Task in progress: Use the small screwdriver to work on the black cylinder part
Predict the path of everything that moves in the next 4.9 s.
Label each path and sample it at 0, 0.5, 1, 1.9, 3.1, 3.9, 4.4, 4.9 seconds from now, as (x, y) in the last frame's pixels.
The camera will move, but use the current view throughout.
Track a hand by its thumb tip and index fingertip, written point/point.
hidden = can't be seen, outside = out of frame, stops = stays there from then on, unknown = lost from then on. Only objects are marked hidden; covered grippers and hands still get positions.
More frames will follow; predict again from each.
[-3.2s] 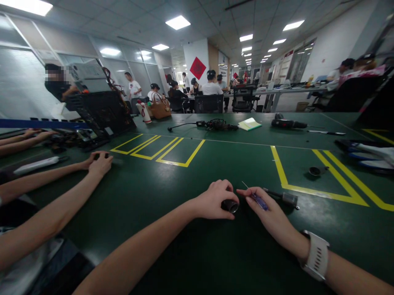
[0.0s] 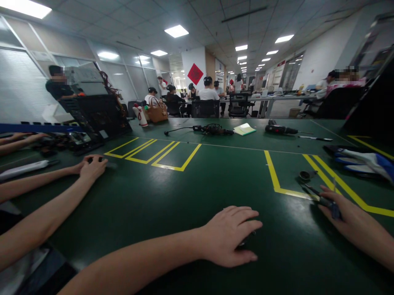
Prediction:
small purple-handled screwdriver: (335, 205) (334, 217) (292, 224) (284, 233) (293, 220) (296, 218) (295, 246) (290, 256)
black cylinder part with shaft: (242, 242) (232, 229) (238, 193) (239, 195) (239, 204) (239, 204) (243, 207) (242, 211)
left hand: (258, 264)/(266, 226) (238, 240)/(246, 228) (235, 193)/(237, 184) (243, 200)/(240, 185) (238, 203)/(240, 193) (237, 205)/(239, 193) (247, 213)/(244, 197) (244, 212)/(243, 203)
right hand: (321, 208)/(318, 195) (311, 206)/(298, 213) (274, 214)/(272, 230) (272, 234)/(263, 220) (278, 207)/(276, 219) (284, 206)/(281, 219) (276, 245)/(265, 231) (277, 259)/(264, 241)

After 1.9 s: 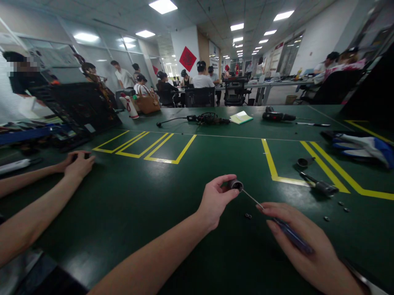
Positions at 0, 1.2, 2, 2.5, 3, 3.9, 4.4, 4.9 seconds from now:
small purple-handled screwdriver: (283, 225) (292, 211) (296, 210) (295, 239) (291, 252) (289, 220) (296, 224) (291, 238)
black cylinder part with shaft: (236, 187) (236, 197) (236, 197) (240, 201) (239, 205) (235, 197) (239, 200) (240, 205)
left hand: (240, 192)/(236, 176) (234, 196)/(237, 186) (234, 198)/(235, 185) (244, 206)/(241, 190) (241, 205)/(240, 195) (235, 199)/(235, 188) (240, 202)/(240, 190) (241, 203)/(244, 194)
right hand: (271, 226)/(262, 213) (276, 198)/(274, 210) (284, 198)/(280, 211) (275, 238)/(264, 226) (276, 254)/(263, 238) (266, 212)/(268, 227) (279, 221)/(267, 216) (272, 238)/(260, 221)

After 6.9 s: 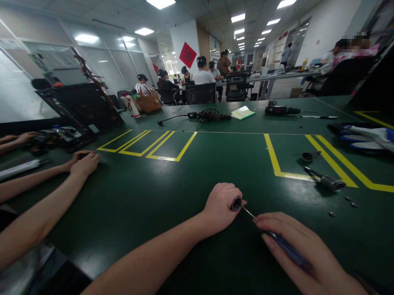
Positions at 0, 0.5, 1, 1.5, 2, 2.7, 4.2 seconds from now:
small purple-handled screwdriver: (280, 240) (285, 227) (279, 237) (285, 222) (283, 228) (282, 222) (285, 229)
right hand: (269, 243)/(258, 227) (267, 225)/(258, 222) (265, 237)/(254, 225) (270, 218)/(259, 217) (268, 224)/(256, 225) (270, 214)/(259, 218) (267, 225)/(257, 225)

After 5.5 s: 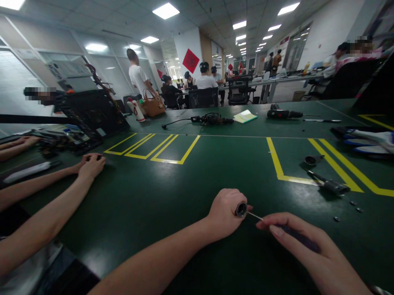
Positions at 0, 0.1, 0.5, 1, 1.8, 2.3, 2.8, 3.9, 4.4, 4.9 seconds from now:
small purple-handled screwdriver: (288, 231) (288, 232) (281, 188) (282, 195) (282, 194) (285, 196) (280, 196) (283, 197) stops
black cylinder part with shaft: (241, 210) (243, 212) (243, 187) stops
left hand: (251, 210)/(244, 212) (251, 210)/(245, 213) (249, 188)/(245, 189) (250, 192)/(245, 193) (250, 193)/(245, 192) (251, 193)/(244, 191) (252, 194)/(245, 193) (253, 196)/(247, 194) (252, 195)/(247, 194) (250, 194)/(245, 193)
right hand: (268, 228)/(261, 228) (267, 228)/(260, 227) (261, 178)/(261, 188) (264, 183)/(260, 195) (264, 183)/(263, 195) (268, 184)/(265, 196) (261, 187)/(257, 194) (264, 186)/(260, 198) (262, 187)/(261, 200) (264, 185)/(261, 194)

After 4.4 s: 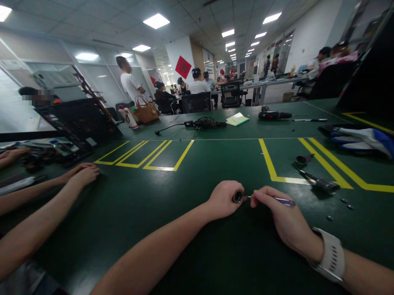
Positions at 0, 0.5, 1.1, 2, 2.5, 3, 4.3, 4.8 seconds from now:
small purple-handled screwdriver: (276, 200) (276, 198) (278, 198) (278, 199) (278, 198) (279, 198) (277, 200) (266, 203)
black cylinder part with shaft: (237, 197) (236, 194) (237, 198) (236, 197) (239, 198) (231, 189) (232, 184) (233, 186)
left hand: (247, 200)/(241, 199) (244, 199)/(240, 198) (243, 200)/(242, 199) (244, 199)/(240, 200) (249, 204)/(243, 203) (238, 192)/(232, 187) (232, 192)/(236, 176) (235, 191)/(237, 177)
right hand: (254, 191)/(255, 205) (257, 189)/(254, 199) (259, 189)/(260, 202) (253, 191)/(264, 205) (254, 190)/(266, 204) (256, 186)/(259, 200) (253, 188)/(254, 205) (247, 197)/(242, 194)

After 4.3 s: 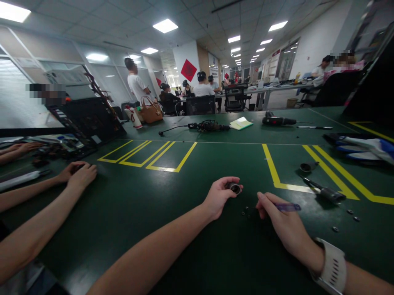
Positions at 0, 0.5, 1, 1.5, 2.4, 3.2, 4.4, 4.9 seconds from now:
small purple-handled screwdriver: (281, 207) (270, 209) (265, 214) (263, 215) (278, 207) (265, 214) stops
right hand: (257, 193)/(257, 211) (251, 203)/(245, 199) (249, 208)/(241, 201) (249, 209)/(241, 202) (254, 197)/(258, 215) (248, 207)/(243, 206) (248, 209)/(241, 205) (249, 208)/(241, 203)

